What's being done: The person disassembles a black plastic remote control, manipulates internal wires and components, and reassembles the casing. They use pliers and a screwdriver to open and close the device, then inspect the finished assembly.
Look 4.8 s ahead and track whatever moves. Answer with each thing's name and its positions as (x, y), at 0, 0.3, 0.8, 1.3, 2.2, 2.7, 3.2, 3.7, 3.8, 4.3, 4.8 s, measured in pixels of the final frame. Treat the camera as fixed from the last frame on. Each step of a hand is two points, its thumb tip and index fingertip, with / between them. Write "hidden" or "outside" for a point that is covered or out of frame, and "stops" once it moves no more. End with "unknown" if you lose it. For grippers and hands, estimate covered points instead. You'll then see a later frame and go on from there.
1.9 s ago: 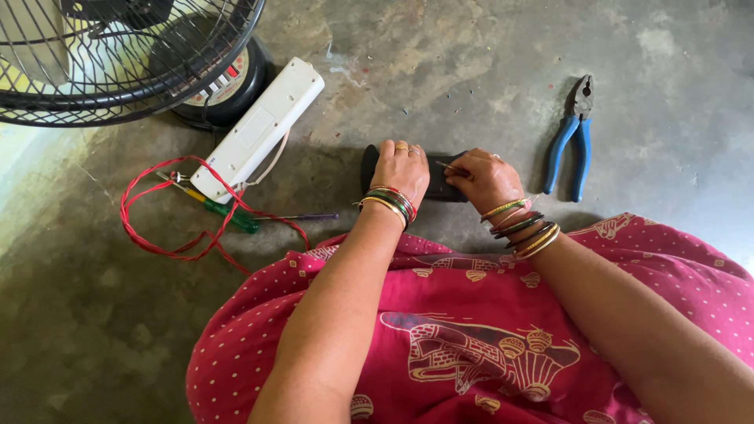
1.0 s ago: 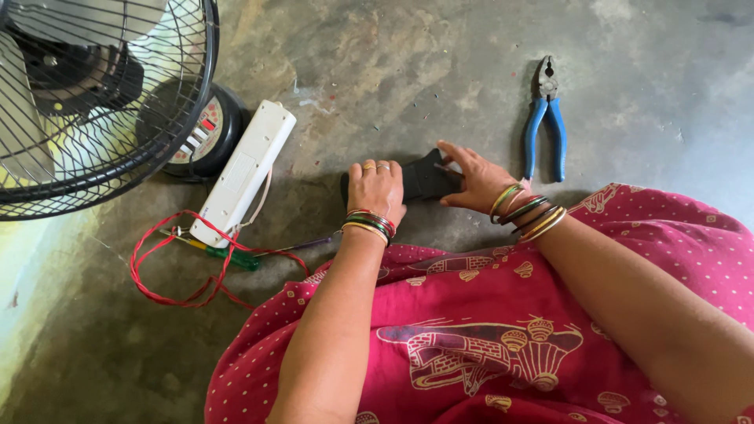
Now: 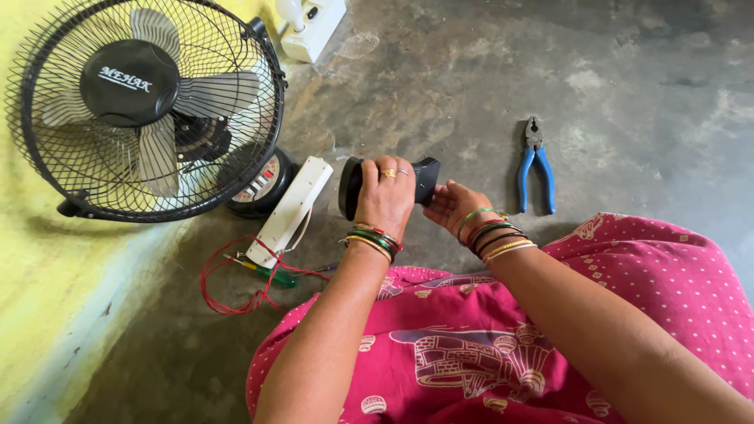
black plastic remote casing: (390, 186) (400, 181) (396, 185) (369, 188) (364, 184) (362, 181) (370, 177) (376, 173) (360, 169) (367, 153) (353, 180)
left hand: (400, 185)/(396, 160) (414, 181)/(407, 157) (401, 182)/(397, 159) (373, 184)/(368, 165) (364, 187)/(356, 160) (371, 193)/(354, 164) (376, 197)/(358, 167) (393, 196)/(368, 173) (377, 186)/(352, 172) (390, 171)/(366, 156) (370, 192)/(341, 177)
right hand: (450, 181)/(438, 190) (446, 182)/(429, 184) (448, 178)/(430, 183) (406, 189)/(411, 180) (402, 170)/(401, 158) (397, 170)/(395, 158) (409, 168)/(410, 157) (414, 152)/(413, 143) (411, 155)/(410, 145) (403, 158)/(403, 151) (389, 156)/(391, 153)

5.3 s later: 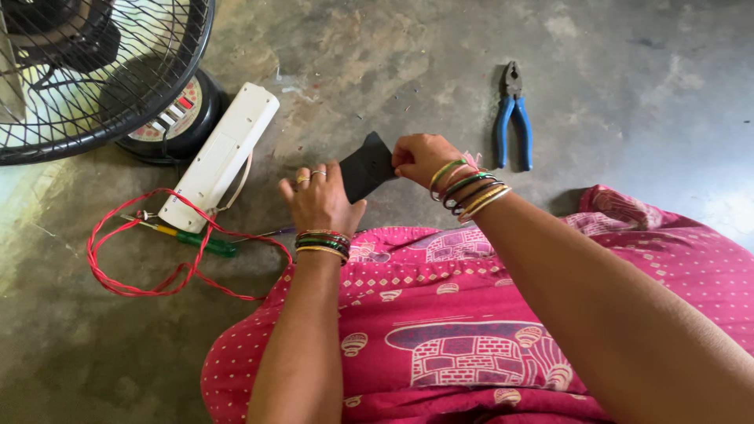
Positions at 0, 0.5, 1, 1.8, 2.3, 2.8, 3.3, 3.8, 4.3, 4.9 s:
yellow-handled screwdriver: (458, 175) (458, 175) (458, 175) (458, 175) (457, 173) (457, 172) (456, 170) (418, 147) (401, 157) (400, 157)
left hand: (360, 204)/(331, 164) (364, 207)/(342, 168) (363, 206)/(342, 168) (354, 217)/(318, 159) (335, 221)/(315, 175) (334, 217)/(316, 173) (333, 212)/(316, 173) stops
right hand: (400, 171)/(398, 162) (386, 171)/(390, 163) (388, 170)/(390, 161) (433, 192)/(431, 151) (410, 194)/(375, 147) (408, 195)/(377, 145) (468, 184)/(471, 163) (435, 154)/(426, 137) (418, 158)/(407, 147) (417, 155)/(404, 145)

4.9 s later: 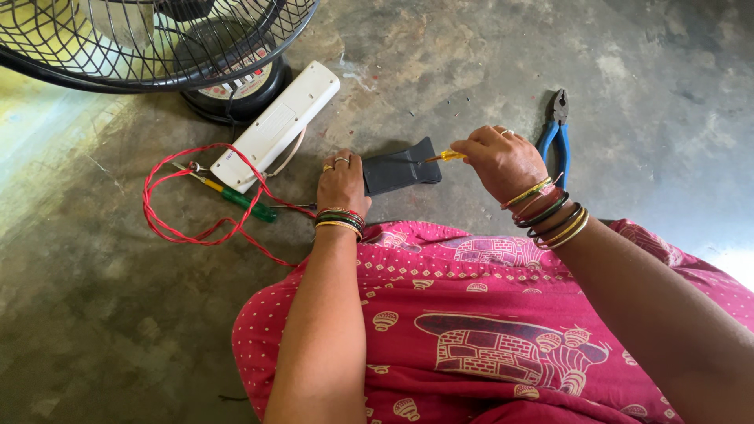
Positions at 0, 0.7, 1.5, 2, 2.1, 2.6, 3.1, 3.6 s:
yellow-handled screwdriver: (451, 155) (446, 156) (437, 157) (436, 154) stops
right hand: (465, 157)/(455, 146) (465, 156)/(452, 145) (438, 147)/(446, 140) (442, 150)/(444, 141) stops

